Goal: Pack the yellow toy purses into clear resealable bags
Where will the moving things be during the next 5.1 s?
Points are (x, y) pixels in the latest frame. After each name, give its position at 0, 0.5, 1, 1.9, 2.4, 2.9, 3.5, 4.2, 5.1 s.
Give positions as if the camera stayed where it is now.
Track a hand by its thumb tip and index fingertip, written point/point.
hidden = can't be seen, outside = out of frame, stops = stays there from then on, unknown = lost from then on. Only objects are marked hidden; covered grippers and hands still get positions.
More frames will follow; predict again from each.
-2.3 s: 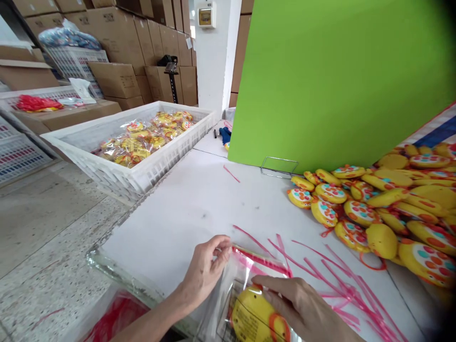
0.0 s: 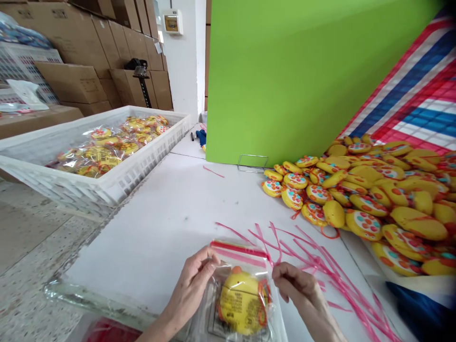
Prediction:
yellow toy purse: (242, 300) (229, 294) (194, 234) (143, 146) stops
clear resealable bag: (239, 298) (230, 290) (196, 233) (144, 146) stops
bunch of pink strips: (324, 271) (324, 271) (320, 268) (335, 272) (361, 291) (363, 295) (362, 312) (356, 306) (350, 294)
left hand: (216, 261)/(216, 271) (204, 268)/(200, 269) (147, 177)/(150, 167) (299, 273)/(290, 240) (327, 320)/(321, 285) (282, 269)/(288, 267) (317, 309)/(316, 298) (304, 289)/(308, 287) (315, 317)/(324, 321)
right hand: (276, 276)/(275, 284) (315, 275)/(318, 284) (249, 232)/(247, 239) (334, 286)/(332, 260) (336, 278)/(327, 259) (328, 302)/(309, 279) (349, 323)/(332, 294) (380, 316)/(364, 296) (311, 287)/(295, 272)

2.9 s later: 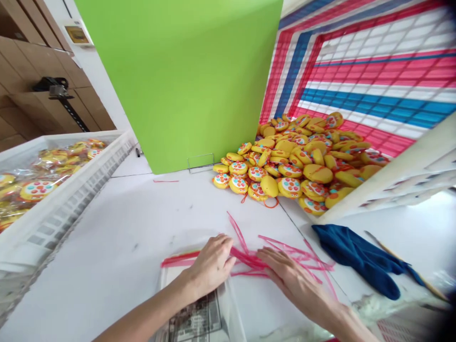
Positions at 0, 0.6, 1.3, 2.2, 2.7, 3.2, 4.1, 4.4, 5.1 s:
bunch of pink strips: (253, 261) (273, 271) (271, 267) (255, 264) (242, 264) (248, 265) (271, 265) (274, 267) (259, 265)
left hand: (231, 257)/(237, 252) (266, 278)/(267, 267) (254, 266)/(258, 261) (259, 289)/(267, 287) (235, 229)/(237, 233) (236, 224)/(241, 225) (252, 265)/(261, 255) (256, 268)/(262, 265) (246, 251)/(258, 249)
right hand: (272, 267)/(257, 254) (291, 276)/(278, 257) (309, 258)/(300, 247) (259, 261)/(247, 253) (256, 258)/(249, 244) (251, 245)/(251, 250) (309, 234)/(303, 223) (299, 239)/(297, 233) (263, 248)/(258, 255)

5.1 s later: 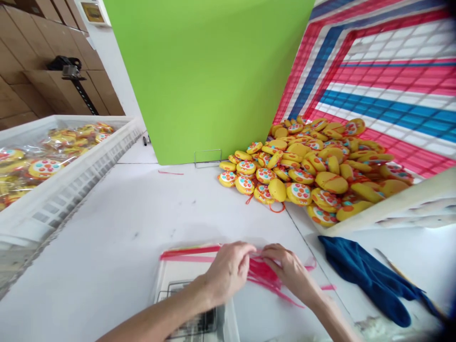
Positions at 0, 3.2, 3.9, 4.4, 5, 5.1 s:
yellow toy purse: (244, 185) (237, 197) (211, 238) (226, 250) (200, 252) (202, 259)
clear resealable bag: (192, 293) (192, 293) (188, 286) (184, 288) (172, 295) (165, 293)
bunch of pink strips: (262, 272) (182, 238) stops
left hand: (249, 255)/(261, 254) (191, 267)/(196, 248) (196, 281)/(200, 276) (193, 281)/(197, 271) (195, 275)/(193, 287) (192, 279)/(189, 290)
right hand: (265, 253)/(259, 259) (229, 194)/(232, 185) (206, 235)/(213, 230) (223, 248)/(225, 239) (198, 252)/(202, 237) (203, 256)/(204, 242)

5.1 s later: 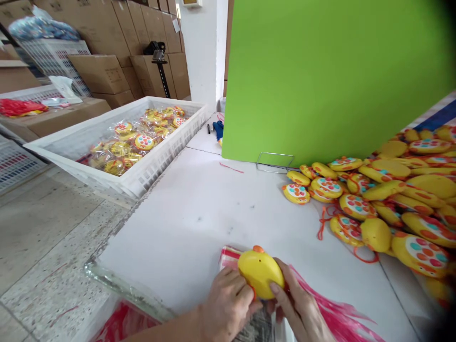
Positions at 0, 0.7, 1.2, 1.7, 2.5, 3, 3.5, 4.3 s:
yellow toy purse: (261, 274) (255, 318) (252, 318) (259, 318) (249, 308) hidden hidden hidden
clear resealable bag: (255, 315) (249, 303) (245, 307) (252, 309) (249, 304) hidden hidden hidden
yellow toy purse: (296, 194) (296, 194) (296, 194) (296, 194) (296, 194) (293, 190) (283, 202) (275, 257)
left hand: (264, 300)/(253, 303) (244, 263)/(242, 275) (243, 273)/(246, 292) (238, 271)/(240, 278) (221, 266)/(212, 269) (218, 246)/(222, 245) unknown
right hand: (273, 280)/(268, 259) (259, 286)/(257, 296) (256, 267)/(253, 274) (337, 304)/(337, 305) (296, 290)/(290, 297) (287, 195)/(292, 188) (291, 215)/(281, 199) (280, 262)/(276, 240)

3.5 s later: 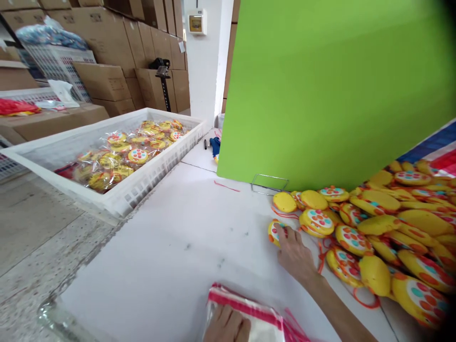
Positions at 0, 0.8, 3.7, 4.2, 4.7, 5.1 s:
yellow toy purse: (279, 232) (274, 327) (253, 275) (248, 283) (255, 289) (260, 297)
thin pointed craft knife: hidden hidden hidden outside (302, 307) (279, 301)
right hand: (286, 246)/(276, 226) (278, 318)/(272, 284) outside unknown

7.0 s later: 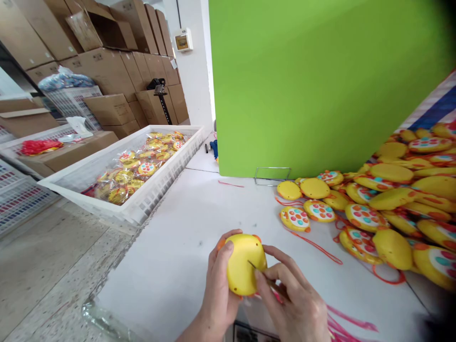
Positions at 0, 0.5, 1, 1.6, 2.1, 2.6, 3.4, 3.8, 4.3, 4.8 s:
yellow toy purse: (245, 264) (244, 266) (262, 277) (259, 243) (289, 299) (294, 315) outside outside outside outside
clear resealable bag: (253, 321) (253, 321) (253, 321) (253, 321) outside outside outside outside outside outside
left hand: (233, 241)/(239, 235) (232, 235)/(251, 246) (250, 242)/(257, 254) (235, 268)/(240, 278) (265, 337)/(267, 329) (262, 327)/(268, 334) (246, 289)/(248, 306) (245, 308)/(244, 328) (241, 308)/(248, 317) (242, 303)/(242, 311)

